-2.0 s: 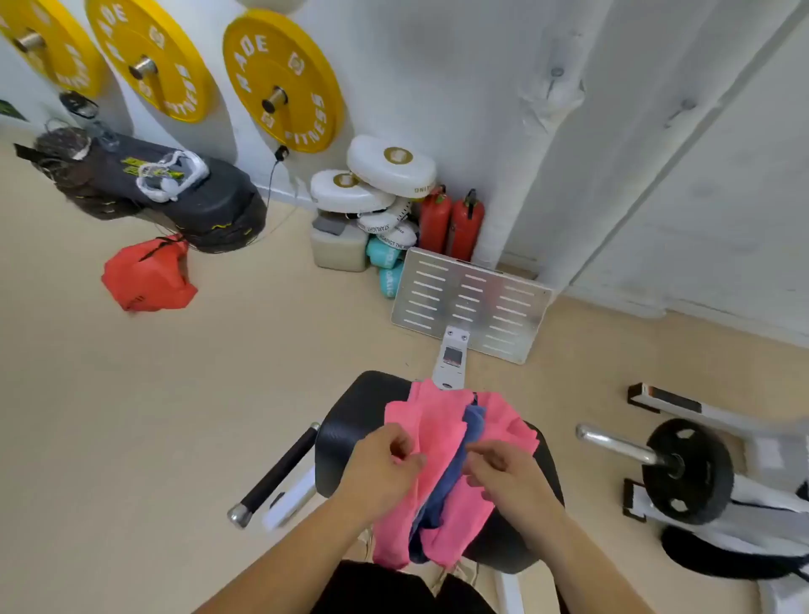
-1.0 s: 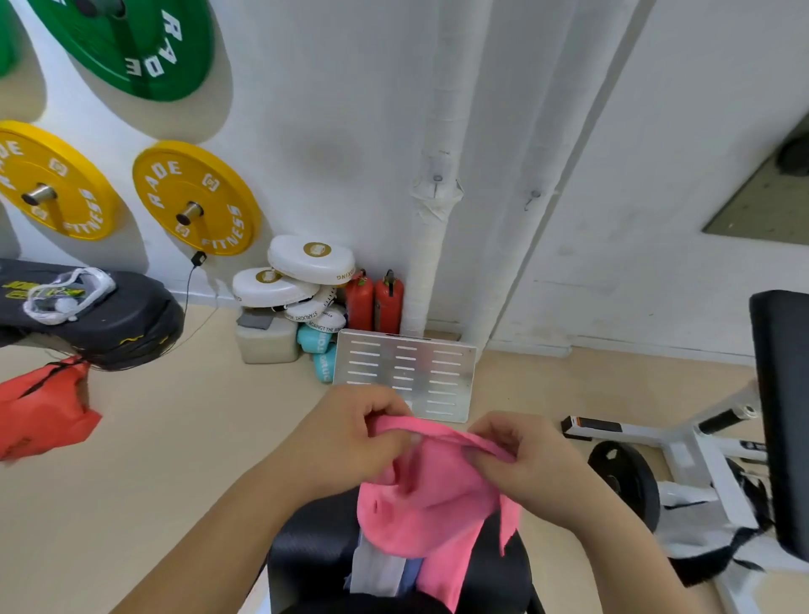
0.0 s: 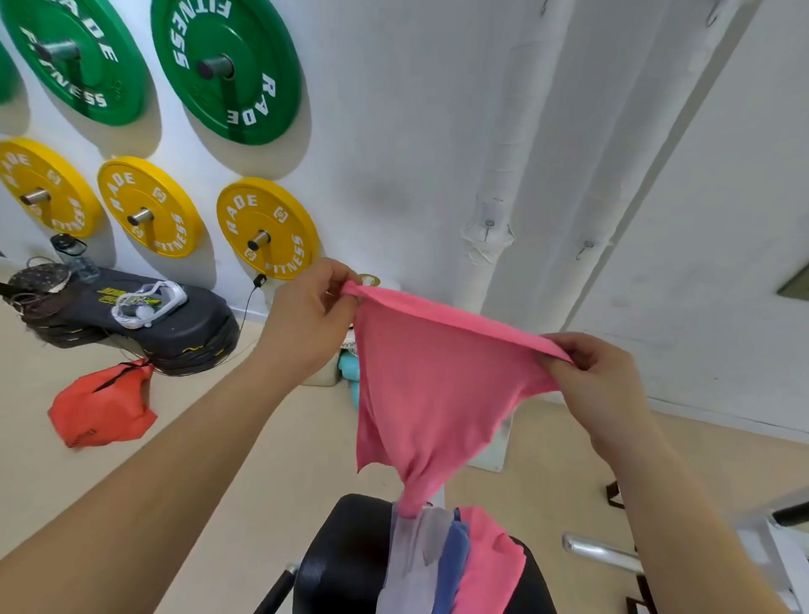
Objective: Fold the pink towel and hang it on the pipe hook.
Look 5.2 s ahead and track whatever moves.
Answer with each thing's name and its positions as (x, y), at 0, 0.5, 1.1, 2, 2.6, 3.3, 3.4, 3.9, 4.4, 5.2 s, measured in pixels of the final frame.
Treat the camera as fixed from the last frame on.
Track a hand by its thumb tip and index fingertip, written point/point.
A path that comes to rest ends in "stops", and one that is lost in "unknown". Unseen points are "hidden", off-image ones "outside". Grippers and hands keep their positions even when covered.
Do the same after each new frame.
pink towel: (432, 377) (390, 443) outside outside (382, 564) (385, 568) (385, 570) (381, 557) (390, 544) (466, 553)
left hand: (352, 293)/(359, 287) (293, 417)/(298, 417) outside outside (311, 485)/(318, 490) (325, 507)/(327, 505) (326, 504)/(329, 501) (321, 490)/(325, 487) (333, 478)/(329, 475) (346, 512)/(355, 509)
right hand: (551, 367)/(532, 344) (492, 485)/(486, 469) outside outside (452, 504)/(449, 511) (433, 518)/(430, 515) (432, 517)/(433, 511) (445, 524)/(450, 518) (469, 502)/(473, 517) (589, 538)/(587, 546)

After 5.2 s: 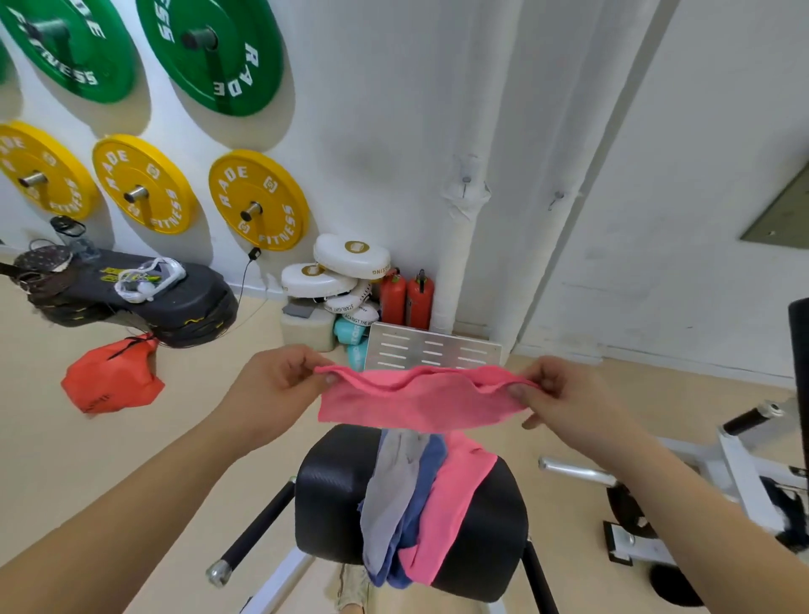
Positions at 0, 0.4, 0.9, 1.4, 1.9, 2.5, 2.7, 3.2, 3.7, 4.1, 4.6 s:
pink towel: (423, 398) (417, 444) (396, 363) (381, 496) (386, 493) (387, 482) (389, 486) (385, 479) (413, 487) (398, 510) (319, 455)
left hand: (328, 372)/(334, 368) (322, 355)/(323, 358) (313, 361)/(318, 359) (291, 523)/(296, 531) (304, 470)/(310, 476) (319, 448)/(321, 452) (322, 454)/(323, 451) (321, 459)/(320, 454) (329, 465)/(332, 465) (314, 449)/(314, 464) (267, 407)/(264, 422)
right hand: (521, 384)/(519, 388) (528, 377)/(525, 379) (484, 380)/(478, 376) (466, 547)/(462, 553) (459, 492)/(459, 501) (453, 457)/(450, 463) (448, 461)/(451, 457) (454, 474)/(448, 465) (497, 475)/(497, 484) (482, 487)/(481, 501) (382, 445)/(387, 466)

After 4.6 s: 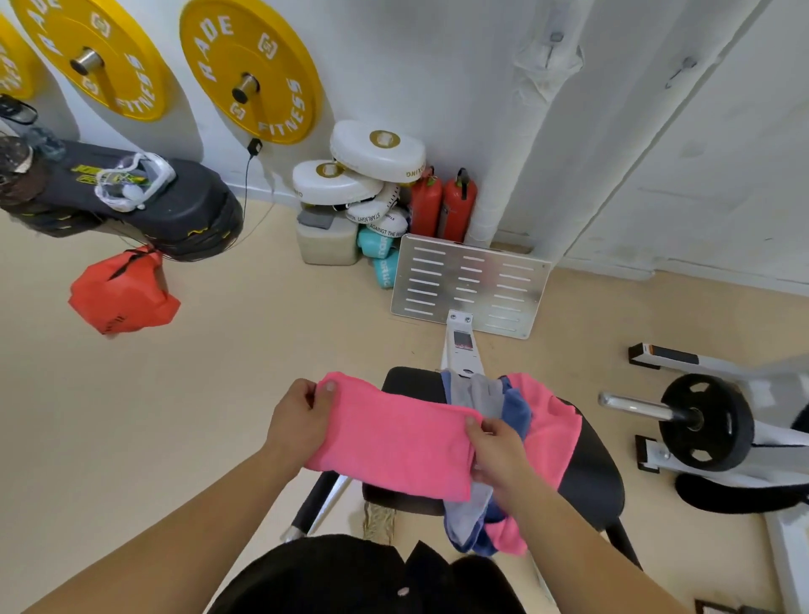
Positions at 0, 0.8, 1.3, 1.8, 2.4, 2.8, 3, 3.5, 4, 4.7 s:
pink towel: (396, 438) (409, 440) (411, 441) (409, 438) (441, 437) (440, 441) (453, 433) (452, 462) (419, 547) (82, 306)
left hand: (326, 383)/(324, 399) (444, 425)/(438, 426) (390, 445)/(375, 435) (400, 438)/(395, 436) (443, 444)/(442, 413) (447, 442)/(421, 435) (453, 439)/(442, 422) (442, 485)/(432, 441) (373, 553)/(371, 505) outside/(35, 295)
right hand: (467, 424)/(475, 447) (473, 449)/(459, 434) (432, 453)/(423, 430) (409, 478)/(414, 430) (470, 440)/(455, 417) (471, 451)/(453, 416) (460, 436)/(458, 398) (469, 479)/(474, 433) (462, 526)/(450, 516) (111, 327)/(148, 308)

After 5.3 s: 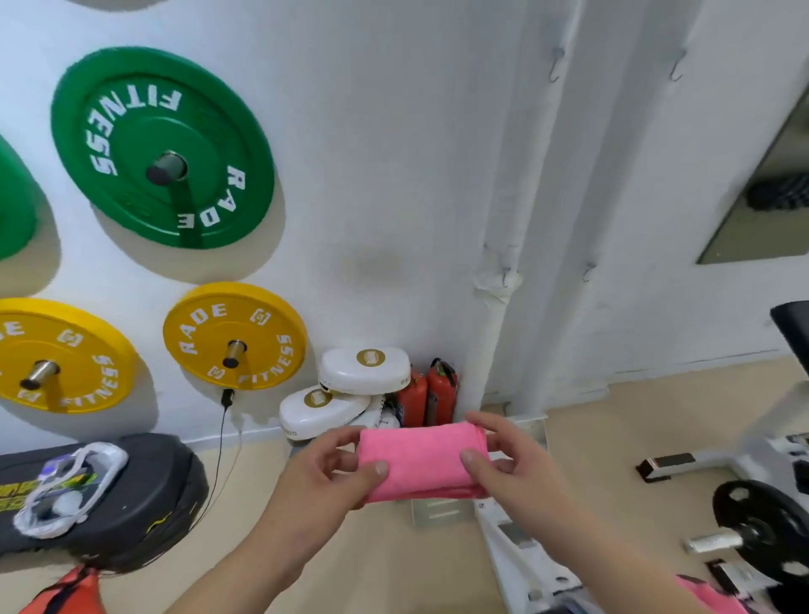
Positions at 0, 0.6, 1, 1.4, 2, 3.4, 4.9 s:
pink towel: (422, 461) (525, 183) (586, 20) outside outside outside hidden
left hand: (383, 469)/(378, 436) (502, 172)/(497, 161) (561, 16)/(562, 2) outside outside outside (489, 337)/(501, 327)
right hand: (466, 453)/(464, 415) (556, 175)/(557, 163) (619, 5)/outside outside outside outside (533, 332)/(528, 339)

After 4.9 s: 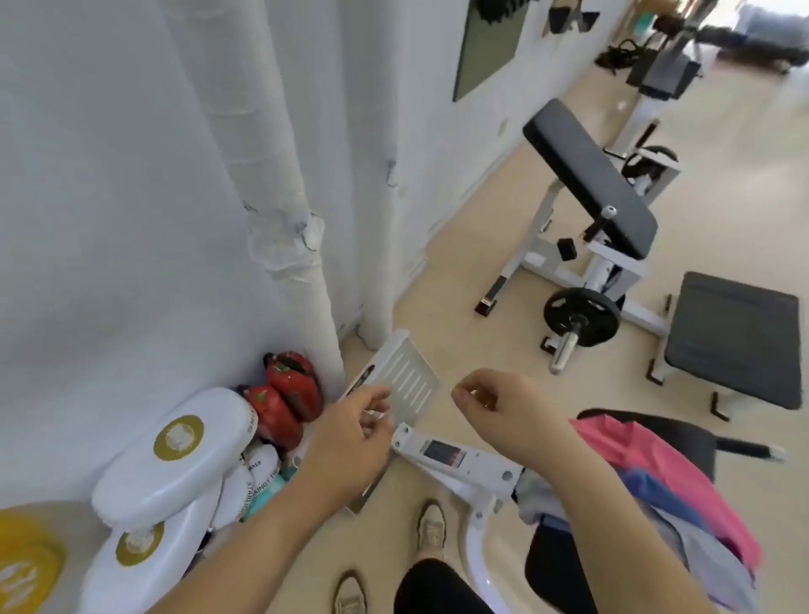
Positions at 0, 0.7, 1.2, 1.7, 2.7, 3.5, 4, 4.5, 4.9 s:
pink towel: (664, 475) (664, 475) (664, 475) (659, 478) (747, 503) (754, 472) outside (762, 485) (748, 405)
left hand: (389, 420)/(396, 391) outside outside (791, 609)/(756, 570) outside outside outside outside outside
right hand: (456, 389)/(451, 398) outside outside (785, 559)/(780, 554) outside outside outside outside outside

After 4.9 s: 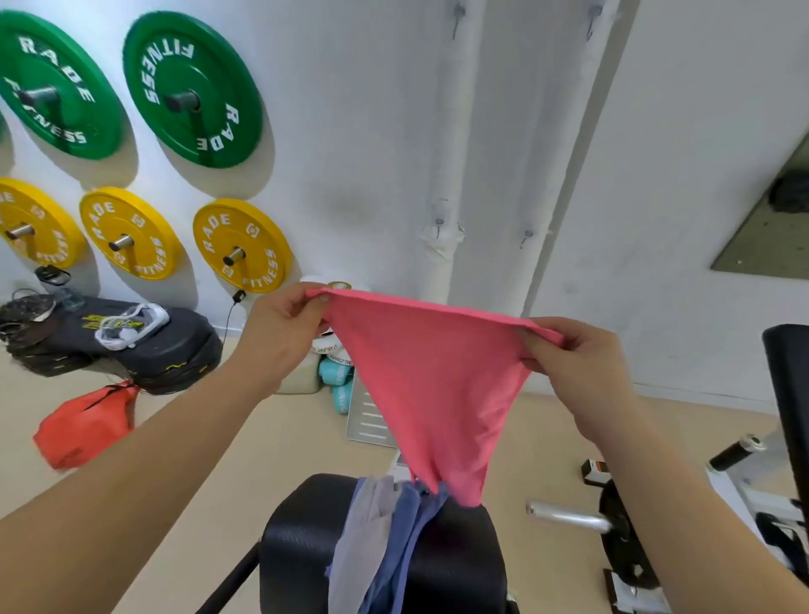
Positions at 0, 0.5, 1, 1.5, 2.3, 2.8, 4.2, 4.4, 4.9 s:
pink towel: (436, 373) (368, 461) outside outside (362, 509) (363, 499) (356, 492) (374, 511) (425, 516)
left hand: (320, 298)/(339, 291) (241, 440)/(262, 433) outside outside (297, 453)/(304, 456) (315, 449)/(318, 453) (323, 455)/(318, 454) (321, 475)/(323, 471) (350, 471)/(331, 497)
right hand: (527, 344)/(514, 326) (479, 496)/(472, 500) outside outside (444, 470)/(441, 475) (440, 468)/(436, 477) (455, 481)/(452, 474) (478, 497)/(477, 484) (571, 500)/(570, 482)

